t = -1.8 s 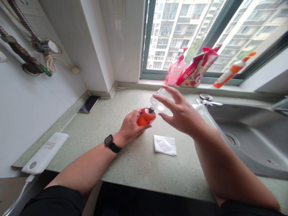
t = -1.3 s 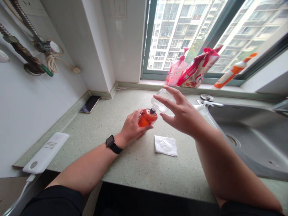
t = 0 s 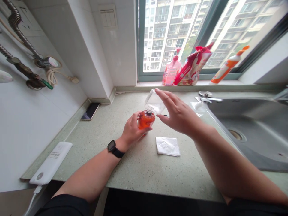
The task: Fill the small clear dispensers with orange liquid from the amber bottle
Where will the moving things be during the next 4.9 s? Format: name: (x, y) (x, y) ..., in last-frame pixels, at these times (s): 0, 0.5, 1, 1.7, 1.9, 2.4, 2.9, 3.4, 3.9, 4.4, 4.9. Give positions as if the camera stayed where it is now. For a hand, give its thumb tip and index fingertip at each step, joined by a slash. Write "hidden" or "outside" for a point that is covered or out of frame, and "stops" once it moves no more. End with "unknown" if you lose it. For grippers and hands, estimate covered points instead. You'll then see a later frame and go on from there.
amber bottle: (146, 119) (146, 120) (145, 121) (145, 122) (145, 122) (145, 121) (144, 119) (141, 118) (128, 109) stops
clear square dispenser bottle: (154, 103) (155, 103) (151, 104) (149, 105) (149, 105) (148, 105) (154, 103) (155, 104) (153, 103) (150, 120) (151, 122)
left hand: (153, 130)/(143, 113) (153, 130)/(143, 113) (152, 129)/(142, 115) (152, 130)/(141, 115) (152, 130)/(141, 116) (152, 130)/(141, 116) (150, 129)/(140, 113) (148, 125)/(139, 110) (134, 113)/(124, 104) (135, 114)/(123, 101) (150, 131)/(146, 113)
right hand: (159, 113)/(154, 89) (159, 113)/(152, 92) (158, 114)/(148, 94) (157, 114)/(145, 96) (156, 114)/(145, 96) (156, 115)/(145, 97) (155, 114)/(155, 87) (155, 114)/(156, 94) (154, 108)/(159, 98) (151, 122)/(153, 116) (164, 120)/(161, 113)

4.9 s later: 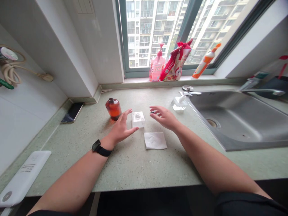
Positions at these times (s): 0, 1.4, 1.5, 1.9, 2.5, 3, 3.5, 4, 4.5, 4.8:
white pump head with tube: hidden (154, 111) (154, 112) (153, 113) (146, 119) (140, 114) (146, 119) (140, 115) (145, 121) (147, 122)
left hand: (138, 128)/(133, 110) (136, 125)/(130, 109) (137, 126)/(130, 109) (140, 129)/(135, 111) (141, 131)/(138, 113) (138, 126)/(133, 111) (139, 128)/(134, 111) (137, 125)/(132, 110) (140, 130)/(136, 112) (142, 133)/(138, 114)
right hand: (151, 116)/(149, 109) (156, 115)/(153, 111) (157, 115)/(154, 112) (152, 117)/(151, 113) (144, 122)/(141, 117) (149, 123)/(145, 118) (153, 124)/(144, 119) (152, 125)/(143, 118) (146, 126)/(140, 115) (144, 126)/(143, 120)

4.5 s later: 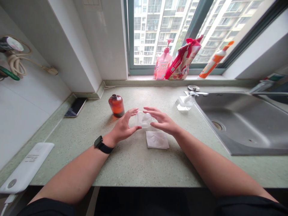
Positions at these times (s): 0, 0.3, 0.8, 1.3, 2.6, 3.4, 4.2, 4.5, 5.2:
clear square dispenser bottle: (140, 120) (140, 122) (137, 123) (89, 95) (94, 104) stops
white pump head with tube: (148, 119) (149, 121) (149, 119) (88, 88) (91, 97) stops
clear square dispenser bottle: (184, 103) (184, 103) (184, 103) (184, 103) (184, 103) (182, 98) (141, 120) (138, 119) (138, 120)
white pump head with tube: (191, 94) (191, 94) (191, 94) (191, 94) (191, 94) (193, 88) (163, 108) (150, 116) (152, 118)
left hand: (142, 128)/(139, 110) (144, 131)/(141, 112) (145, 133)/(138, 114) (97, 99)/(78, 89) (137, 123)/(136, 121) (136, 123)/(136, 121) (141, 129)/(137, 113) (142, 129)/(137, 113) (143, 129)/(139, 114)
right hand: (149, 125)/(143, 112) (147, 124)/(146, 118) (147, 125)/(149, 116) (148, 120)/(146, 110) (188, 97)/(196, 86) (182, 98)/(197, 89) (144, 129)/(144, 109) (144, 124)/(147, 116) (144, 121)/(147, 118)

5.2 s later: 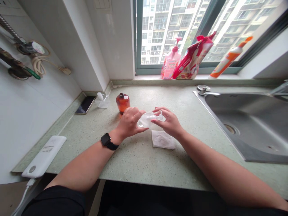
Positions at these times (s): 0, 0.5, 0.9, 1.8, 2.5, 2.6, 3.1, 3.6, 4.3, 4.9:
white pump head with tube: (159, 117) (159, 117) (157, 115) (156, 114) (156, 114) (156, 113) (154, 112) (156, 111) (161, 111) (166, 108)
right hand: (150, 120)/(154, 117) (151, 121)/(155, 117) (151, 121)/(151, 116) (153, 119)/(156, 105) (149, 120)/(153, 105) (150, 118)/(155, 104) (150, 121)/(151, 113) (155, 116)/(156, 111) (157, 115)/(156, 110) (162, 111)/(161, 107)

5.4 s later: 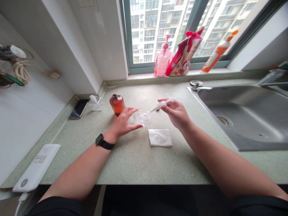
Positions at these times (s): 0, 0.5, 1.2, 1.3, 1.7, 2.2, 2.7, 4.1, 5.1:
white pump head with tube: (163, 104) (163, 104) (163, 104) (163, 104) (161, 111) (175, 104) (172, 107) (171, 108) (170, 110)
right hand: (160, 107)/(158, 102) (159, 107)/(158, 103) (160, 108)/(158, 103) (160, 109)/(158, 102) (160, 115)/(158, 110) (171, 106)/(171, 103) (170, 109)/(168, 107) (168, 111)/(168, 108) (172, 98)/(170, 98)

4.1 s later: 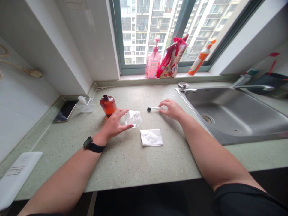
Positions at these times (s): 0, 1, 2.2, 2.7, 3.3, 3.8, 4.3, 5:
amber bottle: (108, 105) (108, 105) (108, 105) (116, 110) (131, 116) (132, 114) stops
clear square dispenser bottle: (133, 118) (133, 118) (141, 110) (146, 104) (151, 101) (152, 102) stops
left hand: (134, 125)/(131, 111) (133, 125)/(130, 111) (113, 108)/(97, 96) (123, 116)/(115, 102) (134, 126)/(130, 109) (134, 124)/(129, 108) stops
right hand: (159, 111)/(159, 109) (162, 99)/(160, 99) (140, 119)/(143, 105) (145, 112)/(149, 100) (148, 110)/(155, 95) (149, 110)/(155, 94) (151, 110)/(153, 94) (154, 108)/(154, 92)

